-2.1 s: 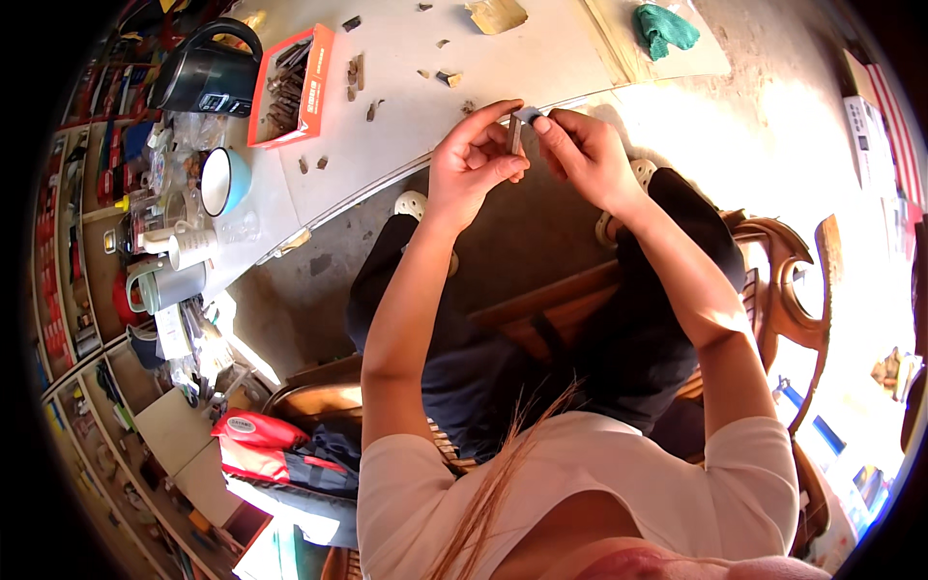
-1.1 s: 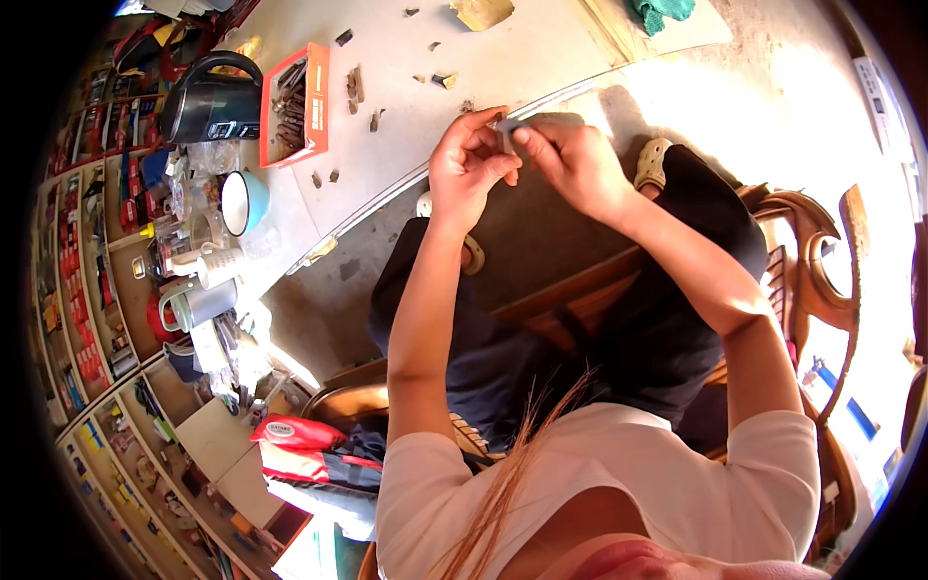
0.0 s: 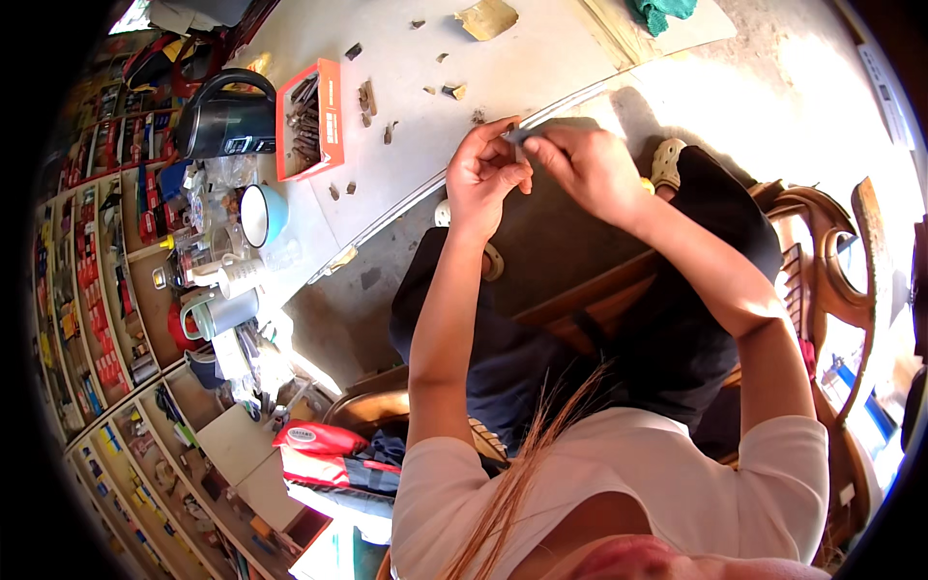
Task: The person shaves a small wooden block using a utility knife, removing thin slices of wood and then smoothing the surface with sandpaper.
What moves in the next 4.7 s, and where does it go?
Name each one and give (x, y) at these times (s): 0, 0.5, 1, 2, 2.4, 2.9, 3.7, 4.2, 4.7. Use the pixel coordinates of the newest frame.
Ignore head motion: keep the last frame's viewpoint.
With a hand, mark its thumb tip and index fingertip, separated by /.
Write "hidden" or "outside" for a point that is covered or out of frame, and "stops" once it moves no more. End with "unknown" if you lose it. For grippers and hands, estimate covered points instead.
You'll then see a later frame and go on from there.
yellow utility knife: (522, 138) (522, 129) (516, 153) (514, 172) (519, 157) (516, 167) (520, 142) (536, 119) (541, 124)
left hand: (528, 165)/(511, 120) (527, 162)/(510, 117) (522, 163)/(503, 119) (526, 183)/(494, 127) (518, 177)/(494, 124) (527, 185)/(501, 131) (533, 184)/(509, 129) (530, 172)/(511, 117) (532, 171)/(519, 118)
right hand: (529, 149)/(547, 163) (528, 145)/(550, 158) (522, 160)/(539, 175) (523, 182)/(540, 189) (526, 172)/(547, 180) (527, 174)/(547, 184) (530, 156)/(554, 166) (541, 132)/(565, 148) (544, 134)/(564, 147)

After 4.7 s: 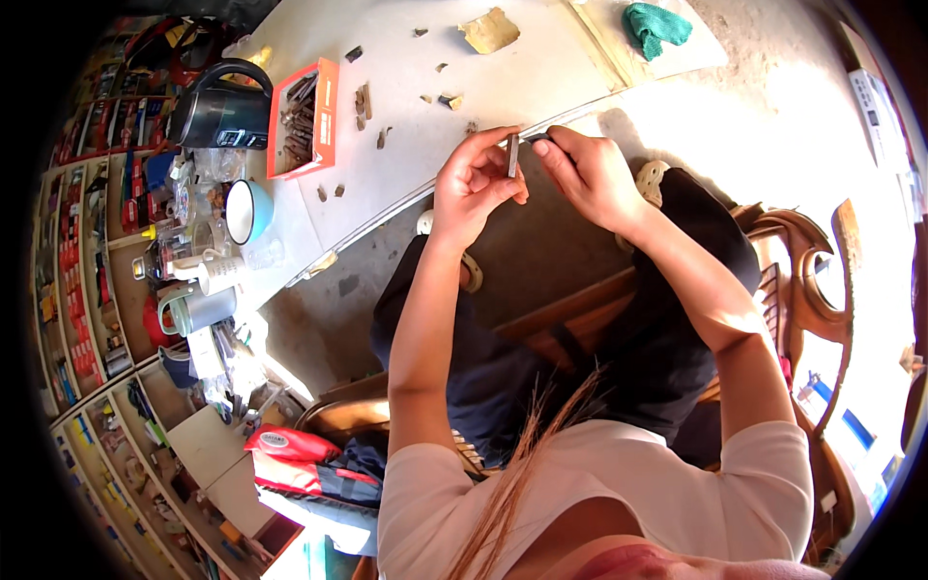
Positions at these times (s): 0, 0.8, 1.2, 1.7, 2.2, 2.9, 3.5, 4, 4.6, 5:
small dark wooden block: (512, 155) (511, 153) (518, 162) (514, 156) (504, 152) (511, 146) (499, 158) (516, 152) (527, 142) (535, 140)
yellow utility knife: (536, 138) (522, 165) (533, 144) (540, 147) (530, 146) (567, 187) (562, 194) (566, 196) (576, 195) (580, 196)
left hand: (525, 182)/(515, 130) (524, 177)/(512, 132) (527, 184)/(517, 138) (529, 180)/(513, 136) (518, 181)/(504, 136) (520, 179)/(510, 130) (523, 176)/(507, 128) (535, 175)/(518, 125) (540, 170)/(516, 122) (547, 170)/(524, 119)
right hand: (539, 147)/(557, 162) (525, 172)/(541, 182) (529, 157)/(549, 169) (531, 157)/(552, 159) (514, 164)/(520, 143) (526, 150)/(520, 151) (521, 158)/(518, 163) (535, 147)/(534, 160) (528, 149)/(531, 156) (547, 143)/(525, 151)

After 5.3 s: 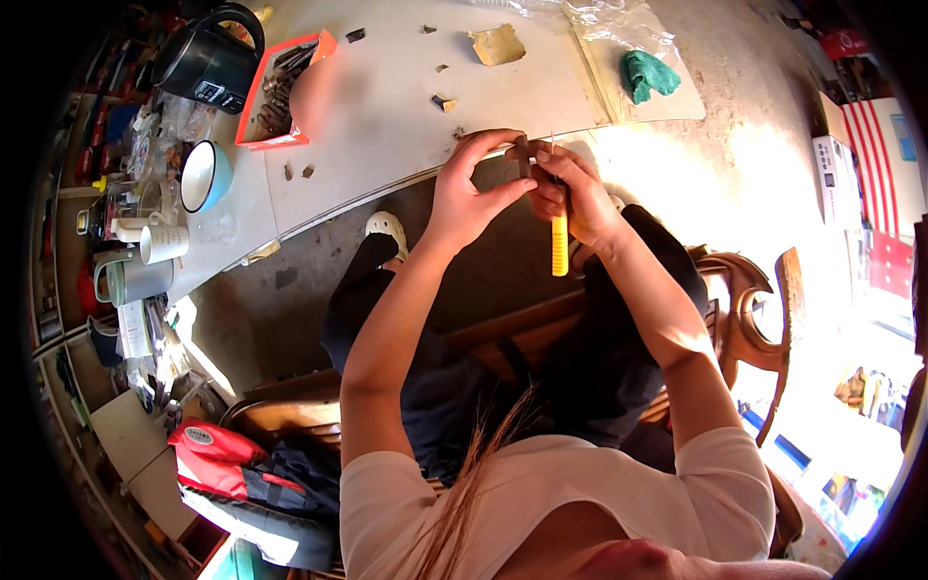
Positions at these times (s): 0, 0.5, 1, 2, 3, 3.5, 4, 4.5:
small dark wooden block: (523, 157) (517, 159) (517, 153) (515, 168) (511, 174) (504, 177) (516, 171) (514, 172)
yellow utility knife: (558, 215) (559, 212) (560, 206) (529, 148) (523, 165) (515, 178) (533, 155) (529, 157)
left hand: (524, 184)/(514, 134) (520, 181)/(512, 140) (524, 183)/(514, 133) (518, 194)/(514, 146) (513, 200)/(510, 150) (508, 205)/(503, 154) (519, 200)/(518, 145) (517, 195)/(511, 146)
right hand: (539, 155)/(520, 161) (522, 166)/(522, 172) (543, 143)/(528, 168) (529, 159)/(539, 167) (520, 179)/(537, 187) (514, 189)/(530, 196) (537, 160)/(538, 176) (526, 168)/(525, 185)

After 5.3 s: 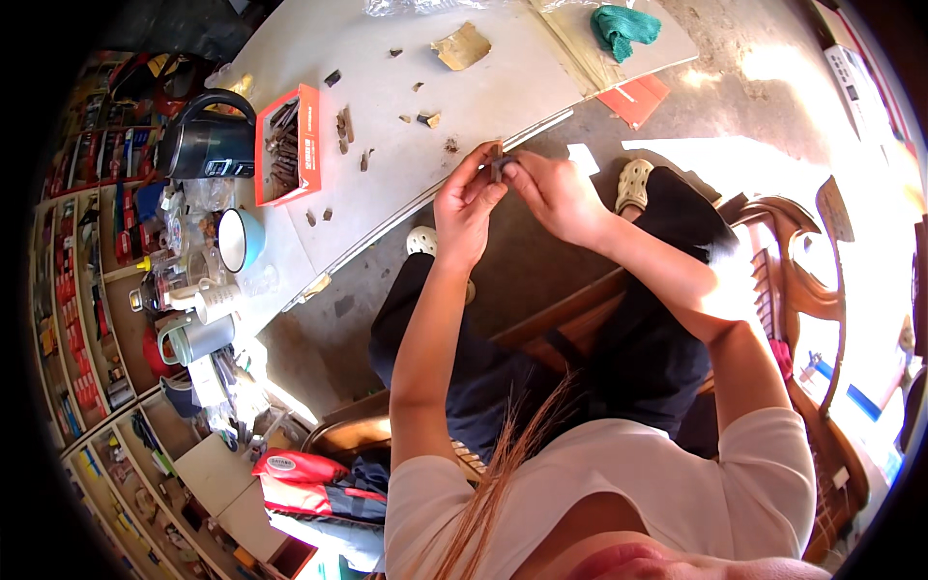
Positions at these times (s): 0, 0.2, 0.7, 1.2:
yellow utility knife: (506, 161) (514, 143) (503, 168) (518, 148)

